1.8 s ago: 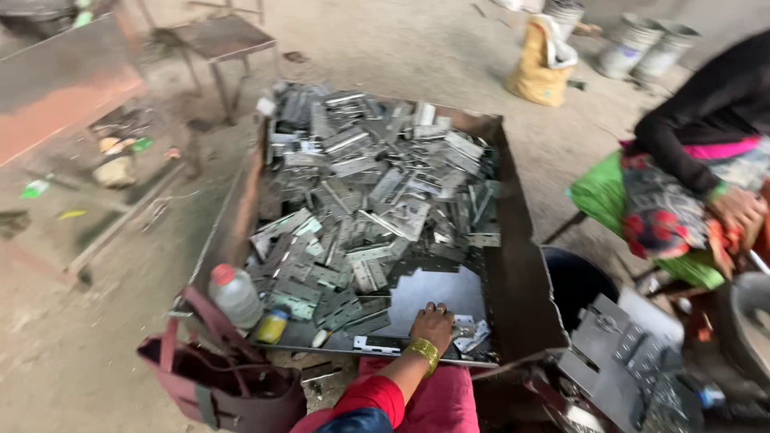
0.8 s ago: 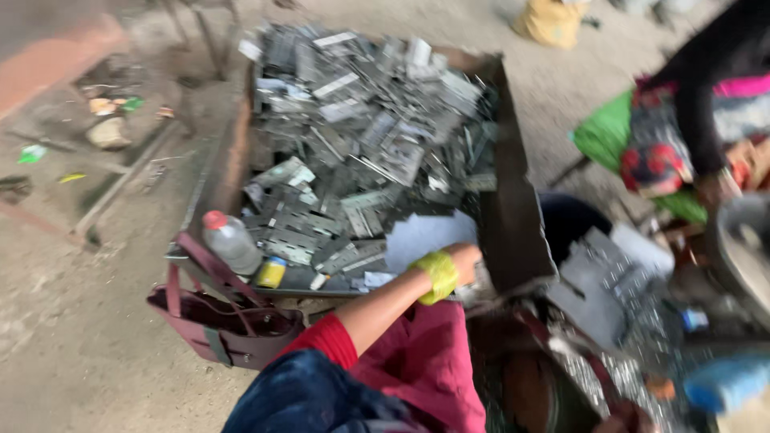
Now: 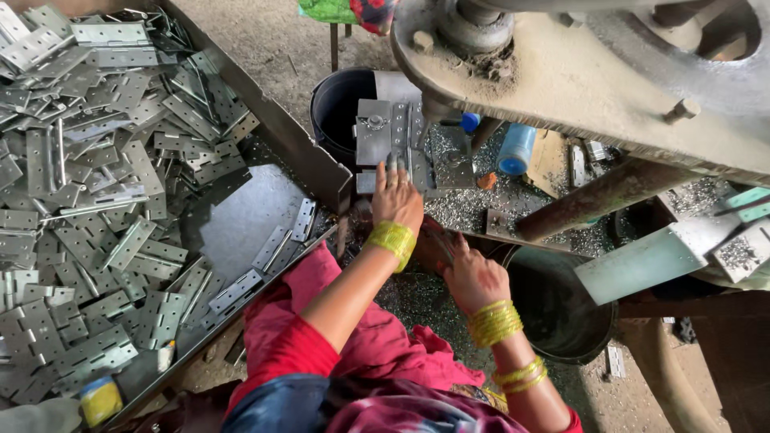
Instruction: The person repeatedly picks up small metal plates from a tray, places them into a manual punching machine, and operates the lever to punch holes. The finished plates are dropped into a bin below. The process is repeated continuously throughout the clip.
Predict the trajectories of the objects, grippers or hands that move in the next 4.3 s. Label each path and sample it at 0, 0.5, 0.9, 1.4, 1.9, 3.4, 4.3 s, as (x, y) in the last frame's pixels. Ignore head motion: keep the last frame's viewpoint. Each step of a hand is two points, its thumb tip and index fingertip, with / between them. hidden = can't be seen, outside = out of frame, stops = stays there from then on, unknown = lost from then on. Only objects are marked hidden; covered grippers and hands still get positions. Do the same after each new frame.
bent metal lever handle: (443, 245) (445, 266) (444, 265) (447, 263) (448, 258) stops
steel hinge plate: (408, 125) (408, 105) (409, 102) (409, 91) (405, 75) hidden hidden
steel hinge plate: (405, 168) (407, 156) (408, 148) (408, 133) (407, 124) (409, 162) (407, 138)
left hand: (414, 191)/(405, 172) (409, 187)/(404, 172) (413, 170)/(406, 148) (403, 167)/(400, 161) (405, 152)/(403, 140) (411, 188)/(404, 190) (407, 163)/(402, 155)
right hand: (442, 267)/(462, 231) (441, 283)/(452, 278) (442, 283)/(457, 279) (441, 282)/(455, 283) (450, 278)/(464, 272) (446, 273)/(461, 261) (450, 274)/(462, 271)

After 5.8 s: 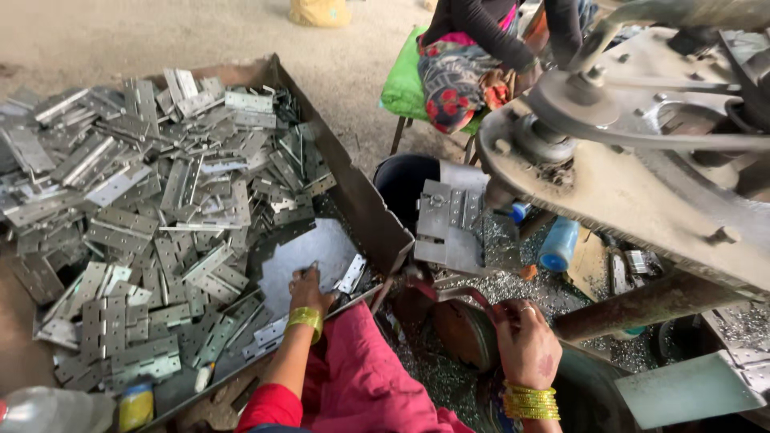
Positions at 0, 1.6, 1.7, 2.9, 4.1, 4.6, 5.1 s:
bent metal lever handle: (481, 298) hidden hidden (472, 348) (480, 337) (473, 348) (490, 318)
steel hinge plate: (464, 209) (464, 209) (464, 209) (464, 209) (468, 190) (469, 181) (467, 180)
steel hinge plate: (351, 274) (312, 271) (317, 272) (460, 240) (462, 224) (465, 210) (468, 281)
left hand: (337, 298)/(317, 267) (312, 276)/(307, 266) (313, 274)/(311, 266) (458, 268)/(451, 266) (457, 247)/(453, 240) (460, 234)/(458, 220) (456, 282)/(463, 277)

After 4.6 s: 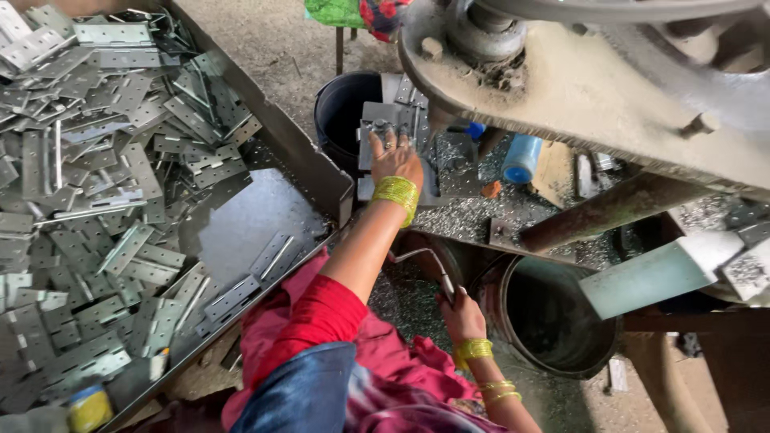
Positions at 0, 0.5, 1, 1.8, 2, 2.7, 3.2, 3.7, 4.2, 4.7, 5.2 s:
bent metal lever handle: (442, 273) (451, 250) (447, 243) (453, 259) (445, 275) (448, 256) (450, 258) (449, 256) (450, 261) (442, 228) (445, 214)
steel hinge plate: (413, 129) (424, 209) (414, 188) (413, 167) (412, 165) (411, 143) (413, 138) (412, 130) stops
steel hinge plate: (231, 298) (231, 298) (231, 298) (231, 298) (231, 298) (231, 298) (231, 298) (231, 298) (231, 298) (242, 282) (237, 257)
left hand: (412, 158)/(409, 142) (413, 213)/(420, 206) (416, 203)/(409, 191) (415, 200)/(407, 202) (414, 200)/(407, 201) (409, 176)/(406, 173) (415, 165)/(409, 155) (416, 164)/(410, 150) (396, 200)/(395, 178) (240, 269)/(234, 257) (244, 254)/(239, 252)
right hand: (442, 291)/(455, 292) (464, 253)/(470, 236) (459, 246)/(464, 237) (454, 278)/(468, 271) (443, 292)/(457, 288) (453, 282)/(466, 274) (453, 281)/(468, 275) (455, 277)/(468, 271) (461, 283)/(478, 276) (482, 226)/(480, 215) (477, 220)/(475, 218)

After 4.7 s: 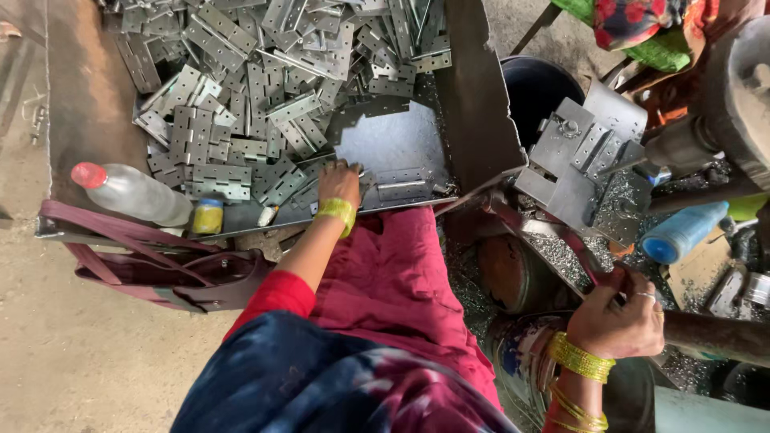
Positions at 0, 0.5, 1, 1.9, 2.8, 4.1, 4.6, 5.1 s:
bent metal lever handle: (586, 259) (573, 246) (601, 285) (601, 285) (524, 297) (533, 294) (566, 280) (575, 272)
steel hinge plate: (598, 153) (598, 153) (598, 153) (598, 153) (605, 140) (624, 109) hidden hidden
steel hinge plate: (349, 192) (356, 170) (470, 216) (559, 223) (579, 185) (601, 149) (580, 207) (577, 202)
left hand: (354, 181)/(354, 168) (363, 171)/(359, 167) (454, 211)/(458, 196) (543, 208)/(539, 200) (557, 211)/(554, 195) (567, 181)/(570, 165) (536, 221)/(554, 206) (568, 212)/(558, 198)
right hand: (619, 280)/(625, 269) (594, 269)/(594, 266) (525, 279)/(545, 257) (592, 278)/(628, 254) (512, 318)/(532, 315) (519, 313)/(528, 321) (573, 296)/(592, 286) (579, 288)/(591, 280)

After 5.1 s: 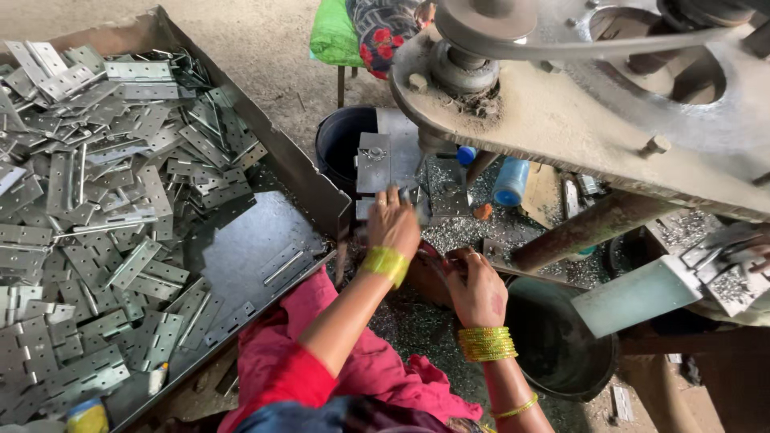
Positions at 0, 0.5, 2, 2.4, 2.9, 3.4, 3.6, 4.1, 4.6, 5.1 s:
bent metal lever handle: (436, 256) (439, 263) (444, 279) (443, 281) (446, 272) (445, 278) (438, 266) (437, 261) (437, 261) (441, 239)
steel hinge plate: (411, 202) (414, 202) (405, 168) (406, 163) stops
left hand: (417, 212)/(405, 205) (414, 230)/(404, 233) (402, 197)/(401, 193) (399, 197)/(402, 182) (407, 185)/(405, 168) (396, 215)/(400, 190) (321, 255)/(314, 241) (297, 277)/(285, 246) (295, 268)/(266, 257) (290, 258)/(272, 246)
right hand: (448, 266)/(454, 255) (443, 276)/(447, 257) (446, 300)/(461, 291) (441, 306)/(456, 301) (447, 294)/(464, 284) (455, 306)/(468, 296) (453, 276)/(460, 266) outside (474, 277)/(469, 251) (455, 255)/(461, 236)

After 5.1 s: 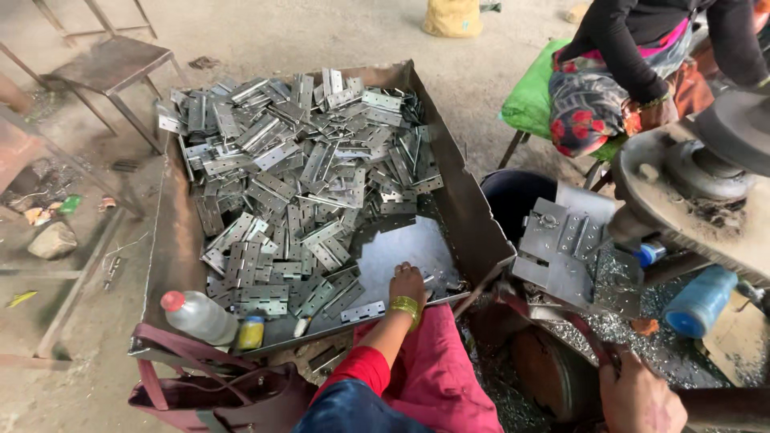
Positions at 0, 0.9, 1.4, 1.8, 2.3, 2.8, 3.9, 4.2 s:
bent metal lever handle: (592, 337) (590, 342) (589, 353) (591, 363) (578, 351) (563, 391) (579, 381) (566, 396)
steel hinge plate: (581, 237) (581, 237) (581, 237) (581, 237) (581, 237) (581, 237) (593, 206) (593, 205)
steel hinge plate: (421, 281) (406, 287) (401, 275) (567, 284) (570, 277) (573, 269) (580, 238) (581, 238)
left hand: (424, 286)/(414, 269) (416, 274)/(405, 262) (413, 288)/(408, 281) (557, 288)/(552, 262) (563, 301)/(559, 289) (569, 296)/(560, 280) (568, 270)/(568, 257) (572, 265)/(572, 250)
right hand: (604, 361)/(618, 344) (608, 363)/(616, 358) (601, 376)/(608, 371) (603, 394)/(606, 380) (572, 385)/(590, 356) (551, 414)/(564, 412) (577, 409)/(596, 412) (557, 420)/(572, 424)

